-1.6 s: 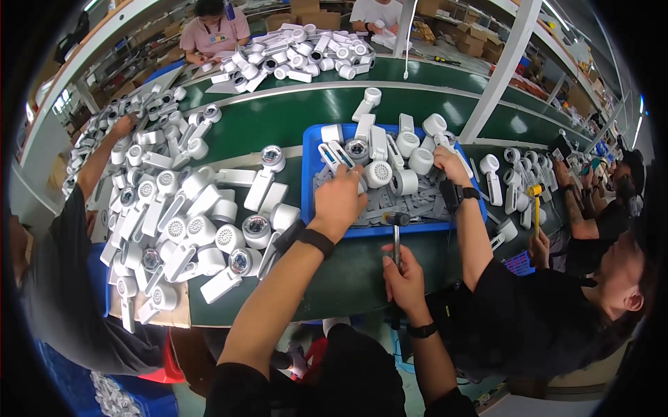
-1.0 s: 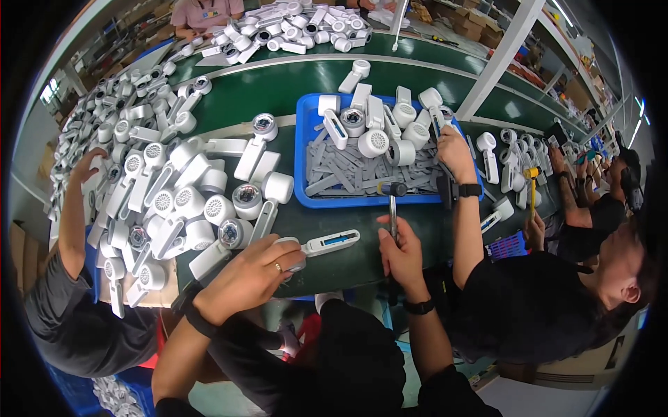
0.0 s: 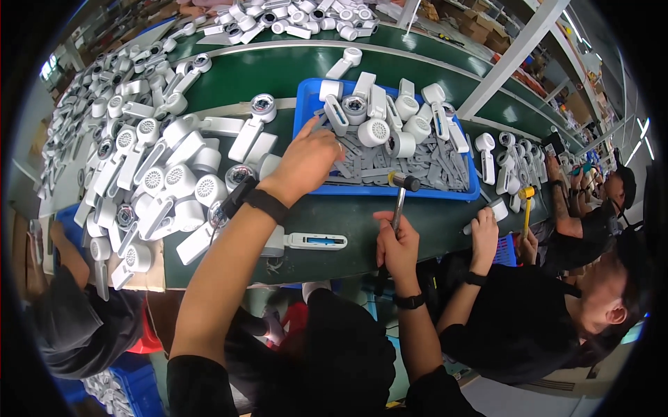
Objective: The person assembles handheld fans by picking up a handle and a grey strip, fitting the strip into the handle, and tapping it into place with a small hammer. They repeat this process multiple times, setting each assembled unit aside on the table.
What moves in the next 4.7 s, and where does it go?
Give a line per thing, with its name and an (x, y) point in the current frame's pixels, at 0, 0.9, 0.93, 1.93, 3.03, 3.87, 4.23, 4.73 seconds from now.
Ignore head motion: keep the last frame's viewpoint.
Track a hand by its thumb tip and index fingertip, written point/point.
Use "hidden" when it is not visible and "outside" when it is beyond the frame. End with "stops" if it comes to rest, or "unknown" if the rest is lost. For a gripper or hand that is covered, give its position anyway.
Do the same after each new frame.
small hammer with black and yellow head: (397, 216) (395, 215) (395, 215) (386, 221) (394, 232) (384, 233) stops
grey plastic strip: hidden (329, 129) (328, 131) (352, 246) (361, 253) (357, 255) stops
left hand: (322, 161)/(337, 158) (329, 118)/(342, 116) (327, 119)/(342, 116) (358, 197)/(358, 174) (407, 160)/(413, 153) (414, 154)/(429, 158) (403, 156)/(409, 162) (421, 150)/(425, 150)
right hand: (380, 223)/(373, 215) (381, 220)/(373, 214) (381, 220)/(374, 214) (371, 233)/(370, 236) (381, 231)/(375, 243) (372, 235)/(369, 240) stops

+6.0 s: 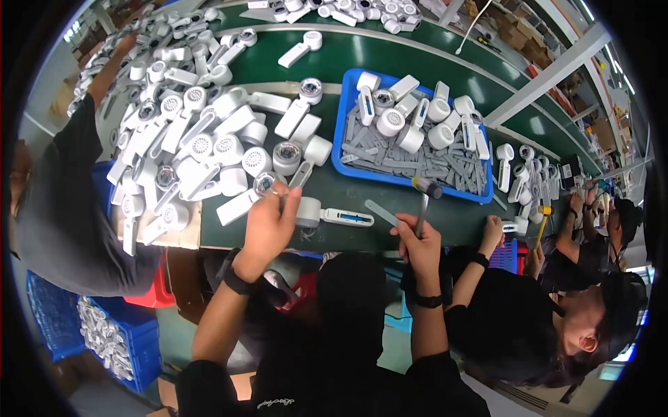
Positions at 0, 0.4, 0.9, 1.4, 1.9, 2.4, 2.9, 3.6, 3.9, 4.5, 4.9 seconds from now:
small hammer with black and yellow head: (421, 221) (388, 215) (385, 216) (408, 216) (401, 229) (395, 228) (389, 232) (386, 211) (379, 209) (378, 205) (387, 209)
white handheld fan: (332, 216) (335, 211) (338, 212) (337, 203) stops
grey plastic strip: (383, 214) (351, 215) (351, 216) (365, 214) (364, 198) (365, 232) (362, 241) (354, 211) stops
left hand: (299, 193)/(293, 198) (334, 220)/(332, 206) (331, 222)/(337, 206) (340, 197)/(363, 197) (333, 187)/(361, 180) (350, 246)/(356, 232) (346, 241)/(346, 236) (295, 206)/(304, 188) (334, 218)/(338, 197) (333, 219)/(336, 204) (333, 218)/(336, 203)
right hand: (402, 222)/(398, 217) (372, 220)/(369, 212) (371, 221)/(366, 216) (383, 219)/(379, 208) (368, 240)/(375, 217) (360, 241)/(371, 231) (366, 248)/(371, 240) (373, 216)/(371, 213) (366, 216)/(365, 215) (367, 214)/(367, 216) (372, 214)/(371, 213)

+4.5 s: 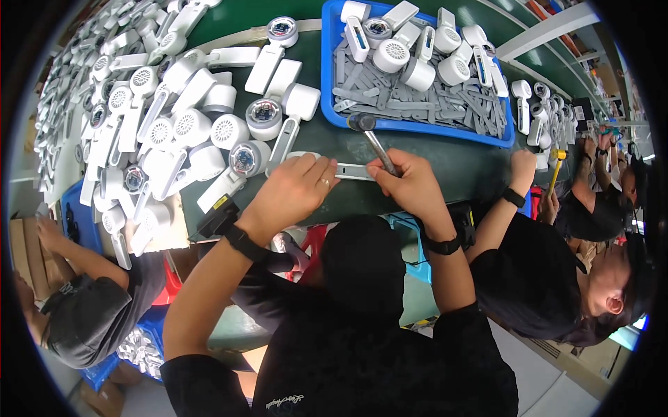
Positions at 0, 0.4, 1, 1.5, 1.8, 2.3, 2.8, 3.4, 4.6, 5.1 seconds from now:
small hammer with black and yellow head: (384, 158) (395, 161) (392, 162) (413, 211) (402, 203) (398, 208) (400, 195) (401, 175) (420, 178) (406, 169)
white handheld fan: (338, 170) (338, 171) (351, 170) (358, 173) (358, 171) (344, 179) (339, 173) (348, 192) (354, 174) (344, 172)
grey plastic strip: (355, 171) (357, 172) (360, 171) (366, 173) (364, 170) (357, 176) (356, 167) (366, 185) (373, 170) (363, 168)
left hand: (332, 183)/(332, 166) (331, 182)/(332, 165) (343, 182)/(356, 175) (348, 181)/(355, 175) (350, 180)/(351, 176) (330, 182)/(350, 121) (327, 173)/(343, 111) (320, 211)/(328, 163) (341, 184)/(341, 153) (341, 179)/(342, 151)
right hand: (372, 171)/(372, 172) (378, 169)/(376, 167) (378, 166)/(370, 165) (416, 212)/(401, 193) (405, 210)/(395, 192) (395, 213)/(388, 194) (390, 204)/(390, 182) (389, 166)/(381, 171) (403, 175)/(396, 170) (388, 171)/(384, 164)

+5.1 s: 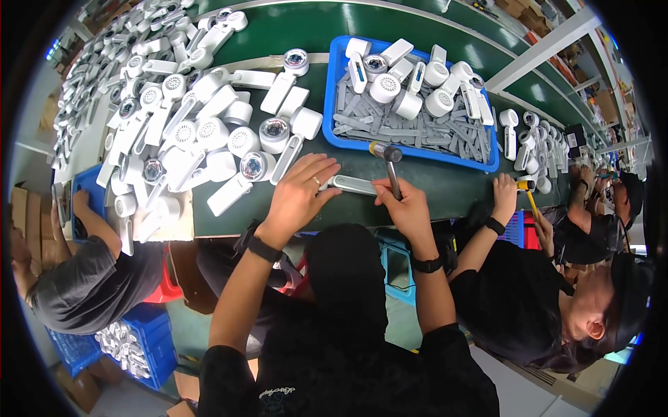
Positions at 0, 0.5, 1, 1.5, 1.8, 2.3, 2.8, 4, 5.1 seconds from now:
small hammer with black and yellow head: (395, 188) (430, 190) (424, 190) (397, 189) (394, 189) (391, 179) (390, 187) (399, 215) (372, 205)
grey plastic strip: (356, 185) (393, 175) (386, 178) (357, 186) (357, 186) (357, 189) (354, 189) (365, 187) (323, 184)
left hand: (336, 192)/(338, 167) (355, 199)/(360, 188) (360, 197)/(358, 186) (333, 195)/(334, 171) (333, 192)/(335, 172) (333, 197)/(332, 178) (334, 195)/(334, 177) (347, 195)/(359, 185) (307, 206)/(315, 192)
right hand: (378, 189)/(375, 183) (416, 186)/(407, 181) (408, 187)/(400, 183) (381, 189)/(376, 185) (377, 189)/(373, 185) (377, 190)/(373, 185) (375, 185)/(365, 186) (402, 222)/(398, 204) (373, 215)/(370, 189)

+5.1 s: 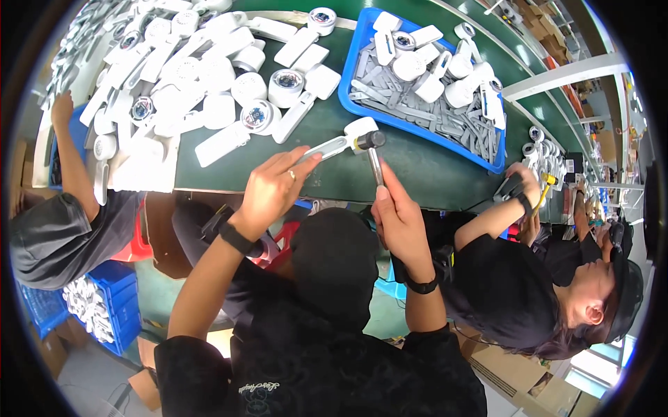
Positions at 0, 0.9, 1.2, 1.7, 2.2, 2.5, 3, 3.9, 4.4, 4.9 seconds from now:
small hammer with black and yellow head: (379, 179) (370, 171) (369, 171) (387, 166) (348, 181) (355, 170) (409, 171) (402, 172) (398, 165) (404, 167)
white handheld fan: (339, 143) (345, 142) (341, 143) (342, 144) (337, 150) (334, 142) (232, 15) hidden hidden hidden
white handheld fan: (384, 39) (384, 39) (384, 39) (384, 39) (384, 39) (384, 39) (384, 39) (384, 39) (374, 32) (355, 108)
grey plastic strip: (328, 149) (329, 150) (325, 150) (326, 150) (314, 160) (313, 151) (211, 38) hidden hidden hidden
left hand: (306, 170)/(318, 155) (304, 171)/(319, 156) (304, 172)/(318, 157) (304, 171)/(318, 155) (307, 171)/(284, 115) (306, 166)/(287, 111) (196, 61)/(191, 40) (140, 16)/(139, 11) (383, 50)/(358, 34) (353, 139)/(367, 103)
right hand: (379, 190)/(378, 162) (374, 182)/(376, 147) (371, 185)/(371, 151) (379, 180)/(385, 140) (355, 192)/(348, 154) (362, 185)/(357, 146) (409, 176)/(414, 150) (399, 176)/(407, 150) (394, 172)/(404, 145) (401, 172)/(405, 149)

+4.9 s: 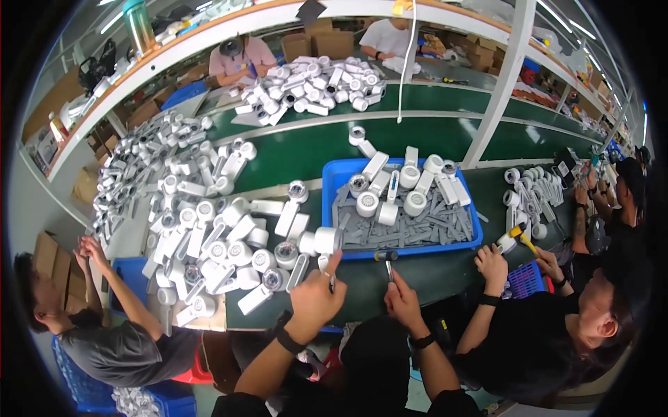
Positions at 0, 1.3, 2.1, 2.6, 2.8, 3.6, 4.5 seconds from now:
small hammer with black and yellow head: (391, 279) (389, 277) (399, 271) (408, 272) (401, 265) (366, 228) (396, 279)
white handheld fan: (329, 256) (344, 285) stops
small bunch of grey plastic strips: hidden hidden (354, 218) (314, 257) (289, 300) (280, 311) (312, 282)
left hand: (337, 276)/(337, 249) (334, 297)/(339, 267) (357, 222)/(359, 217) (293, 245)/(299, 243) (272, 279)/(280, 276) (288, 302)/(298, 303) (336, 280)/(331, 268)
right hand: (389, 284)/(388, 265) (372, 293)/(388, 284) (382, 279)/(395, 279) (395, 272)/(390, 264) (387, 265)/(383, 259) (362, 232)/(362, 228) (374, 282)/(370, 276)

